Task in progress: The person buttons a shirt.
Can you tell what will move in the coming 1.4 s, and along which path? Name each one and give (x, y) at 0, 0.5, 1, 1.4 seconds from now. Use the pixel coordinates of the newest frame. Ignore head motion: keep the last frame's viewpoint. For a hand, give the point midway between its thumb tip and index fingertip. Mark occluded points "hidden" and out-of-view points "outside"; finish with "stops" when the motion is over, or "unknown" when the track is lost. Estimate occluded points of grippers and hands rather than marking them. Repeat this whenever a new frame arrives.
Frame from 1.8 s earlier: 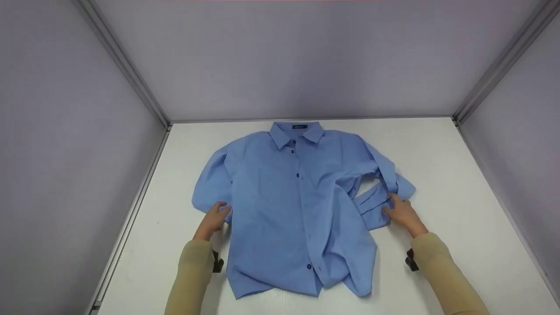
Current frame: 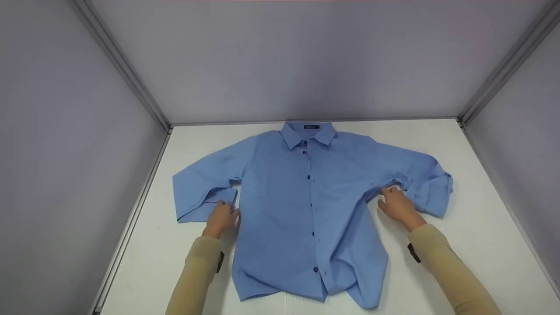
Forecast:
left hand: (233, 210) (242, 217) stops
right hand: (380, 197) (390, 192) (420, 186) (381, 182)

